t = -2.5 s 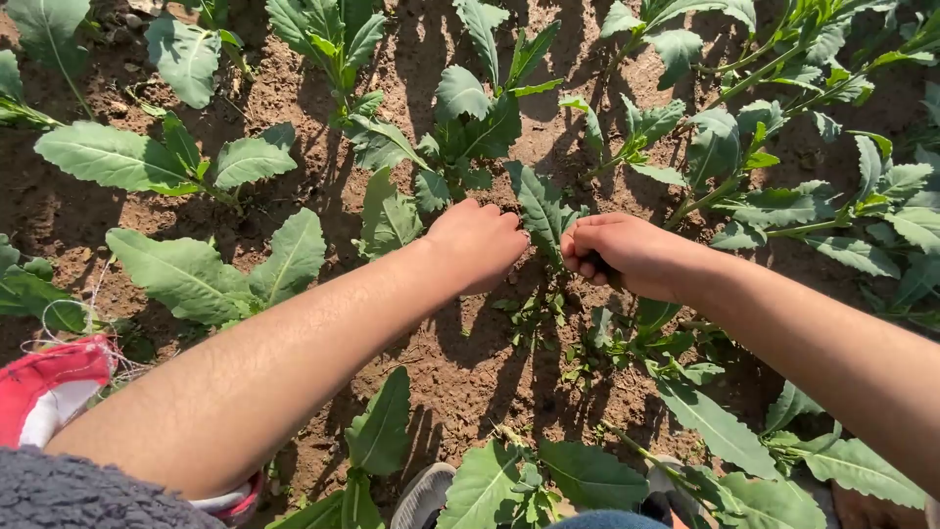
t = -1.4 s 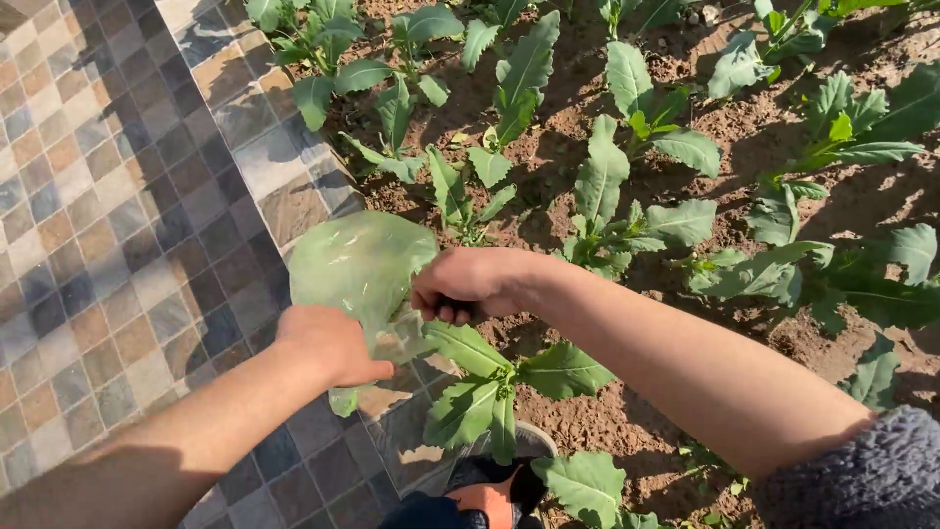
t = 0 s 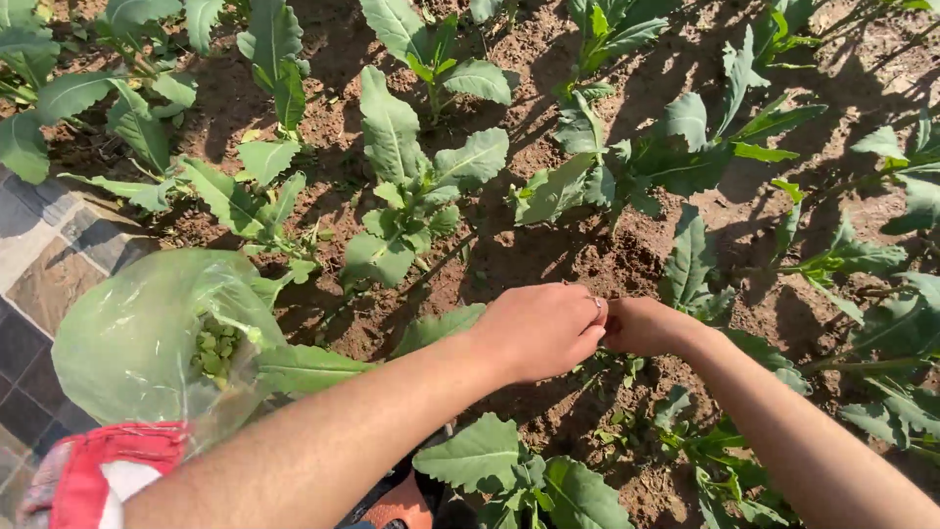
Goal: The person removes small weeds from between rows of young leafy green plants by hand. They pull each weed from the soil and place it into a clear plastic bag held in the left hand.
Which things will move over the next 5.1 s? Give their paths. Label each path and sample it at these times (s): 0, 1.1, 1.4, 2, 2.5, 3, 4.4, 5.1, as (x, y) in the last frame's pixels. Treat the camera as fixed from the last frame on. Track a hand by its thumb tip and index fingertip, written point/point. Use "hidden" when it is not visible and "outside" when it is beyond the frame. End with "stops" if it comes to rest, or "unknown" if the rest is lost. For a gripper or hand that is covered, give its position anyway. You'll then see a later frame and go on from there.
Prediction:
left hand: (598, 329)/(581, 335) (525, 487)/(526, 455) (541, 489)/(529, 440) (585, 449)/(567, 431) (588, 403)/(571, 393) (593, 401)/(576, 393) (575, 384)/(561, 374) (577, 385)/(564, 376)
right hand: (606, 347)/(607, 338) (599, 441)/(619, 437) (614, 431)/(621, 437) (634, 388)/(621, 387) (623, 424)/(617, 403) (617, 413)/(616, 412) (598, 403)/(610, 386) (591, 397)/(600, 397)

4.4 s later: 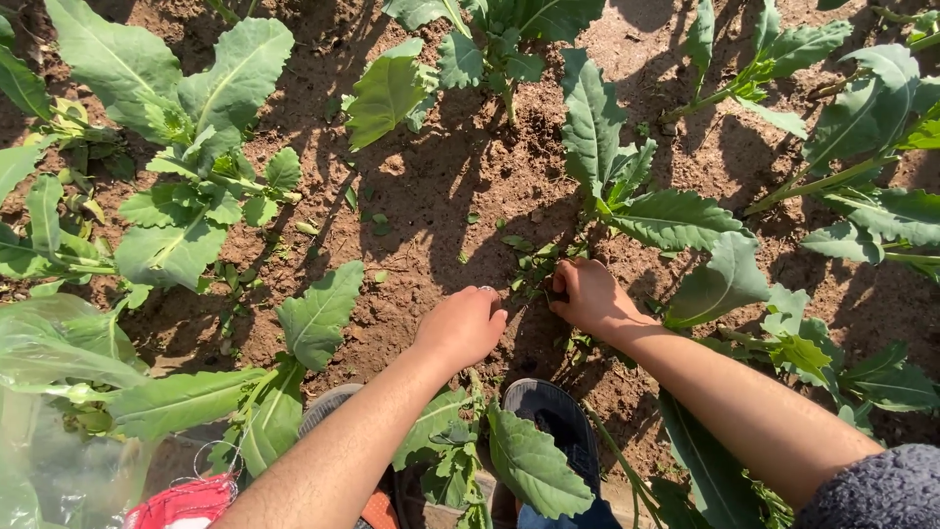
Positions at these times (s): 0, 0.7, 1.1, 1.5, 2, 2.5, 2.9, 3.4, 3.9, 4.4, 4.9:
bunch of small green weeds: (538, 266) (538, 266) (541, 266) (536, 268) (529, 270) (529, 270) (529, 280) (526, 270) (519, 279) (527, 265) (523, 278)
left hand: (502, 311)/(492, 301) (506, 310)/(497, 302) (504, 310)/(495, 306) (488, 313)/(483, 314) (471, 307)/(470, 312) (469, 291)/(469, 296) stops
right hand: (553, 311)/(561, 290) (546, 307)/(554, 304) (550, 279)/(562, 279) (534, 282)/(525, 277) (516, 281)/(518, 275) (536, 268)/(528, 270) (525, 300)/(528, 286) (526, 281)/(523, 279) (517, 296)/(518, 283) (516, 276)/(520, 278) (516, 300)/(521, 283)

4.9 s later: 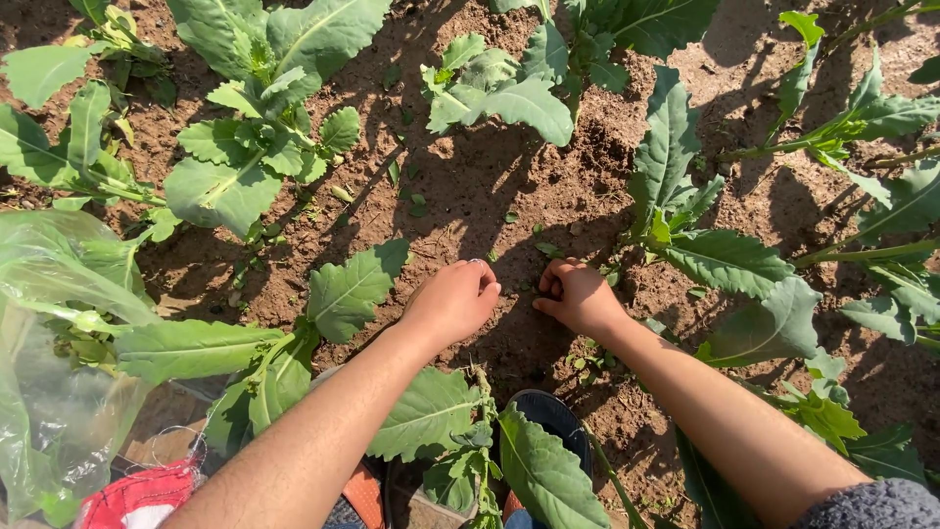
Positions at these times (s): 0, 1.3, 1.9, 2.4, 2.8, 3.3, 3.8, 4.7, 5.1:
translucent green plastic bag: (65, 347) (65, 347) (65, 347) outside outside outside outside hidden hidden
bunch of small green weeds: (555, 288) (540, 284) (340, 312) (5, 359) outside hidden hidden hidden hidden
left hand: (497, 290)/(493, 297) (483, 290)/(481, 294) (393, 340)/(390, 336) (8, 443)/(22, 367) outside (197, 344)/(209, 340) (447, 260)/(460, 249) (554, 109)/(561, 97) (564, 227)/(560, 223)
right hand: (537, 308)/(545, 292) (529, 296)/(532, 284) (478, 297)/(489, 293) (48, 402)/(76, 395) outside/(2, 353) (381, 302)/(403, 306) (588, 254)/(584, 254) (526, 227)/(537, 232) (598, 259)/(599, 252)

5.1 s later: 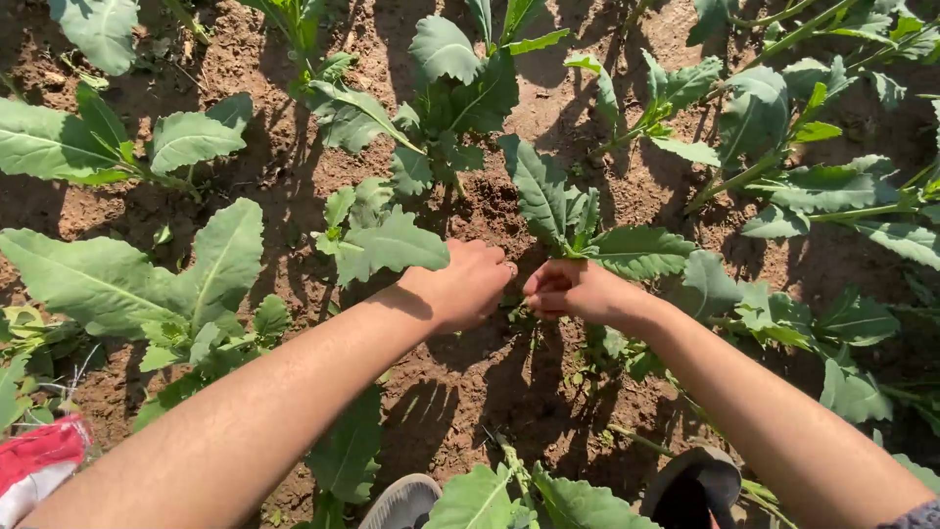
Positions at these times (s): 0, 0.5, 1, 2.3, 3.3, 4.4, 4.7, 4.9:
left hand: (489, 291)/(485, 287) (543, 299)/(535, 287) (532, 292)/(516, 277) (473, 320)/(464, 317) (462, 321)/(450, 318) (433, 261)/(458, 264) (499, 289)/(494, 288) (520, 293)/(510, 291)
right hand: (529, 304)/(528, 295) (586, 299)/(572, 320) (543, 337)/(538, 332) (509, 309)/(517, 296) (493, 301)/(504, 301) (487, 295)/(494, 294) (536, 295)/(533, 285) (564, 303)/(552, 302)

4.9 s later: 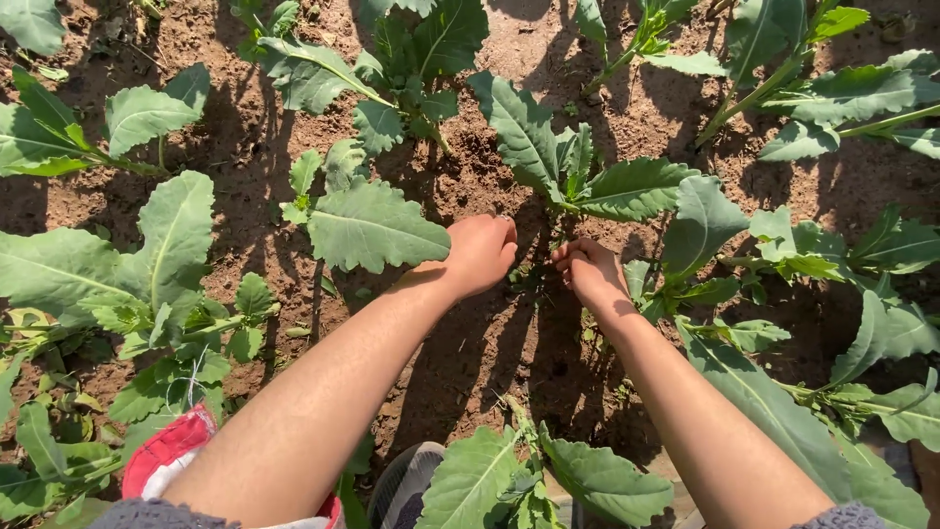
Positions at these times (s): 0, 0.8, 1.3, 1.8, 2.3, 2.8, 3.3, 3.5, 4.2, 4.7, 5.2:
left hand: (516, 249)/(506, 248) (504, 254)/(499, 256) (499, 253)/(496, 256) (498, 252)/(495, 255) (496, 250)/(495, 252) (499, 251)/(493, 253) (495, 253)/(488, 254) stops
right hand: (565, 256)/(553, 257) (566, 269)/(558, 273) (512, 284)/(521, 276) (542, 271)/(540, 267) (514, 293)/(523, 289) (569, 261)/(562, 259) (549, 259)/(560, 260) (545, 259)/(554, 262) (596, 242)/(590, 241) (560, 248)/(576, 247) (549, 251)/(568, 250)

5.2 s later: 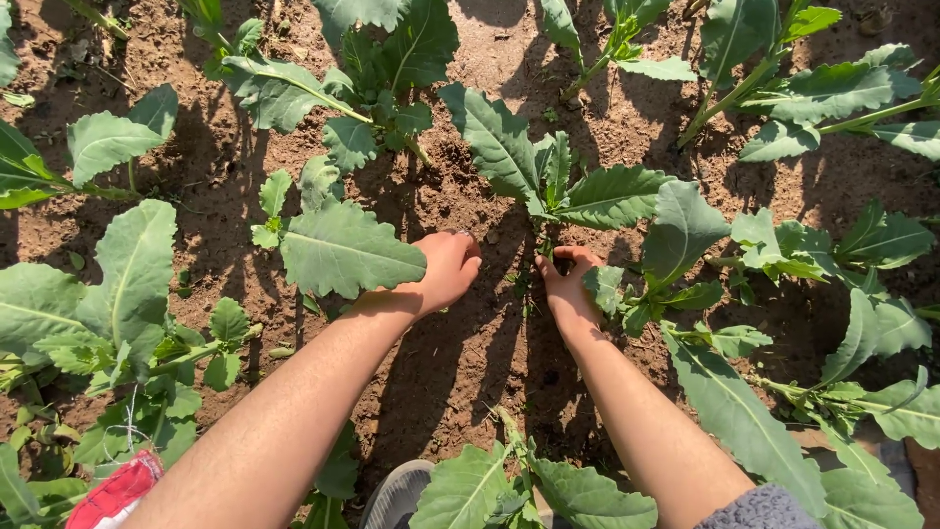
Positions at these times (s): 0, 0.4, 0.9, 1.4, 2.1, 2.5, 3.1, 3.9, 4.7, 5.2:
right hand: (538, 258)/(557, 256) (547, 259)/(554, 260) (573, 244)/(558, 241) (541, 245)/(551, 236) (559, 272)/(560, 257) (522, 287)/(533, 276) (518, 292)/(527, 279) (563, 300)/(549, 292) (575, 281)/(551, 303) (533, 305)/(545, 309)

